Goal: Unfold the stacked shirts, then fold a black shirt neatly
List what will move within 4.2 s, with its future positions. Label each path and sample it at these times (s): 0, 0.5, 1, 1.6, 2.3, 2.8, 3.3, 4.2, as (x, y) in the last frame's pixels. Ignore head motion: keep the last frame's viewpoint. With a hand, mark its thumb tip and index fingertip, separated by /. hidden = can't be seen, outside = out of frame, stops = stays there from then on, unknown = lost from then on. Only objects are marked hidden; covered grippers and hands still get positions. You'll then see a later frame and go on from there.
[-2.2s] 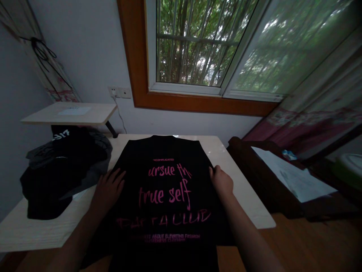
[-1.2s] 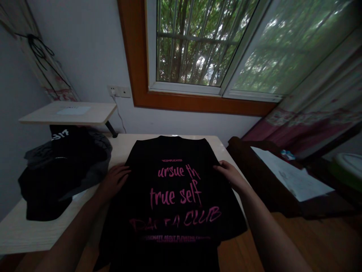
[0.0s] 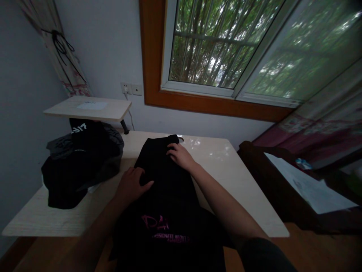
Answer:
black T-shirt with pink lettering: (165, 196) (159, 197) (158, 197) (158, 195) (158, 194) stops
left hand: (151, 181)/(145, 176) (143, 171)/(141, 163) (137, 168)/(135, 162) (135, 168)/(136, 159) (150, 140)/(148, 135) (147, 139)/(146, 137) (148, 137)/(147, 134) (150, 140)/(150, 132)
right hand: (172, 156)/(166, 155) (158, 138)/(157, 133) (151, 140)/(150, 132) (165, 139)/(166, 133) (176, 147)/(174, 142) (175, 147)/(177, 140) (182, 145)/(182, 140) (186, 145)/(186, 140)

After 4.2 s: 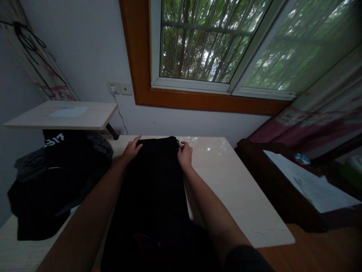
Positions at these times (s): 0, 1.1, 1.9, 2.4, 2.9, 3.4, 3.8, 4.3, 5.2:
black T-shirt with pink lettering: (152, 204) (154, 207) (156, 200) (157, 201) (159, 197) (161, 191) (161, 195) (161, 201) (162, 201)
left hand: (142, 145)/(141, 136) (139, 167)/(136, 150) (143, 149)/(146, 146) (138, 156)/(141, 154) (140, 153)/(143, 151) (141, 146)/(143, 143) (135, 180)/(140, 174) (140, 199)/(144, 179) (133, 236)/(133, 229)
right hand: (181, 149)/(181, 143) (176, 162)/(176, 156) (179, 151)/(176, 148) (179, 165)/(176, 162) (183, 162)/(179, 165) (181, 154)/(179, 154) (202, 185)/(201, 184) (163, 221)/(162, 216) (202, 246)/(193, 240)

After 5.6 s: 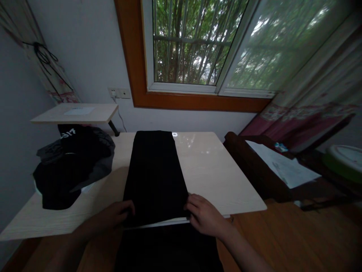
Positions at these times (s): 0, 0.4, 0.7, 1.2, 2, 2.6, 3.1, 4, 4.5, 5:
left hand: (127, 216)/(132, 216) (137, 183)/(137, 173) (132, 178)/(136, 170) (127, 209)/(133, 201) (135, 157)/(131, 150) (131, 155)/(132, 150) (149, 152)/(150, 145) (138, 154)/(137, 147) (132, 176)/(136, 167) (144, 171)/(146, 162)
right hand: (195, 217)/(185, 212) (186, 214)/(184, 212) (179, 201)/(182, 205) (176, 199)/(178, 198) (179, 216)/(181, 200) (179, 205)/(181, 204) (166, 161)/(164, 155) (173, 151)/(175, 145) (180, 164)/(175, 157) (156, 172)/(156, 162)

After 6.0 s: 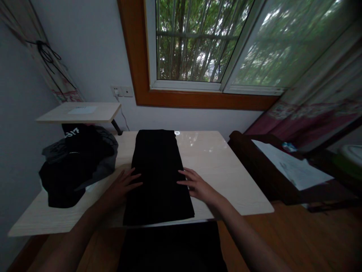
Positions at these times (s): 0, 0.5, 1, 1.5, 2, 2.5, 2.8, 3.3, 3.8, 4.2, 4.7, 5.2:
black T-shirt with pink lettering: (158, 175) (160, 177) (162, 173) (161, 160) (161, 162) (161, 177) (162, 177) (161, 176) (161, 176) (162, 187) (162, 186) (162, 182)
left hand: (126, 191)/(143, 184) (128, 198)/(141, 193) (124, 187)/(129, 183) (138, 166)/(133, 156) (141, 178)/(135, 160) (134, 185)/(133, 166) (138, 173)/(143, 168) (139, 161)/(135, 153) (141, 166)/(135, 156) (140, 177)/(138, 165) (141, 171)/(138, 169) (133, 163)/(130, 147)
right hand: (188, 190)/(178, 184) (197, 195)/(189, 193) (200, 179)/(200, 183) (185, 161)/(186, 153) (186, 180)/(186, 165) (191, 183)/(189, 166) (184, 168)/(182, 167) (183, 159)/(184, 151) (183, 166)/(185, 156) (187, 179)/(186, 168) (186, 169)/(189, 168) (191, 160)/(192, 153)

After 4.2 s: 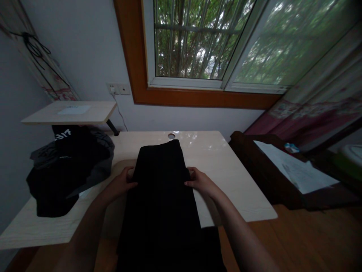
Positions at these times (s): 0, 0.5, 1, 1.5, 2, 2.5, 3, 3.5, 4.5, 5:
black T-shirt with pink lettering: (161, 192) (161, 192) (160, 190) (161, 179) (160, 172) (161, 175) (161, 173) (163, 159) stops
left hand: (138, 183)/(135, 168) (138, 176)/(135, 173) (128, 169)/(126, 151) (141, 148)/(134, 142) (138, 144)/(133, 137) (140, 157)/(136, 148) (142, 171)/(136, 155) (144, 159)/(142, 148) (141, 185)/(138, 169) (143, 184)/(139, 167)
right hand: (186, 183)/(186, 171) (186, 174)/(189, 172) (192, 166)/(193, 158) (179, 144)/(182, 138) (182, 141)/(182, 137) (183, 150)/(180, 147) (184, 163)/(182, 158) (183, 152)/(183, 147) (194, 178)/(192, 176) (194, 178)/(191, 177)

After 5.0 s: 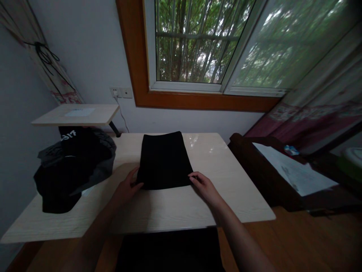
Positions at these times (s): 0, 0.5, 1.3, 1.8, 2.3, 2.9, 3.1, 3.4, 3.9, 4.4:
black T-shirt with pink lettering: (164, 161) (164, 164) (163, 164) (163, 164) (164, 164) (164, 178) (164, 177) (163, 157) (159, 159) (160, 174)
left hand: (143, 183)/(139, 167) (138, 185)/(136, 174) (157, 164)/(157, 155) (146, 161)/(145, 153) (145, 167)/(137, 151) (147, 165)/(137, 154) (150, 163)/(141, 150) (145, 143)/(133, 128) (141, 174)/(132, 152) (142, 183)/(134, 162)
right hand: (192, 178)/(189, 177) (194, 184)/(192, 184) (165, 161)/(168, 152) (183, 160)/(185, 152) (185, 167)/(189, 155) (181, 168)/(187, 155) (180, 164)/(184, 152) (183, 142)/(188, 133) (185, 170)/(186, 152) (180, 171)/(183, 156)

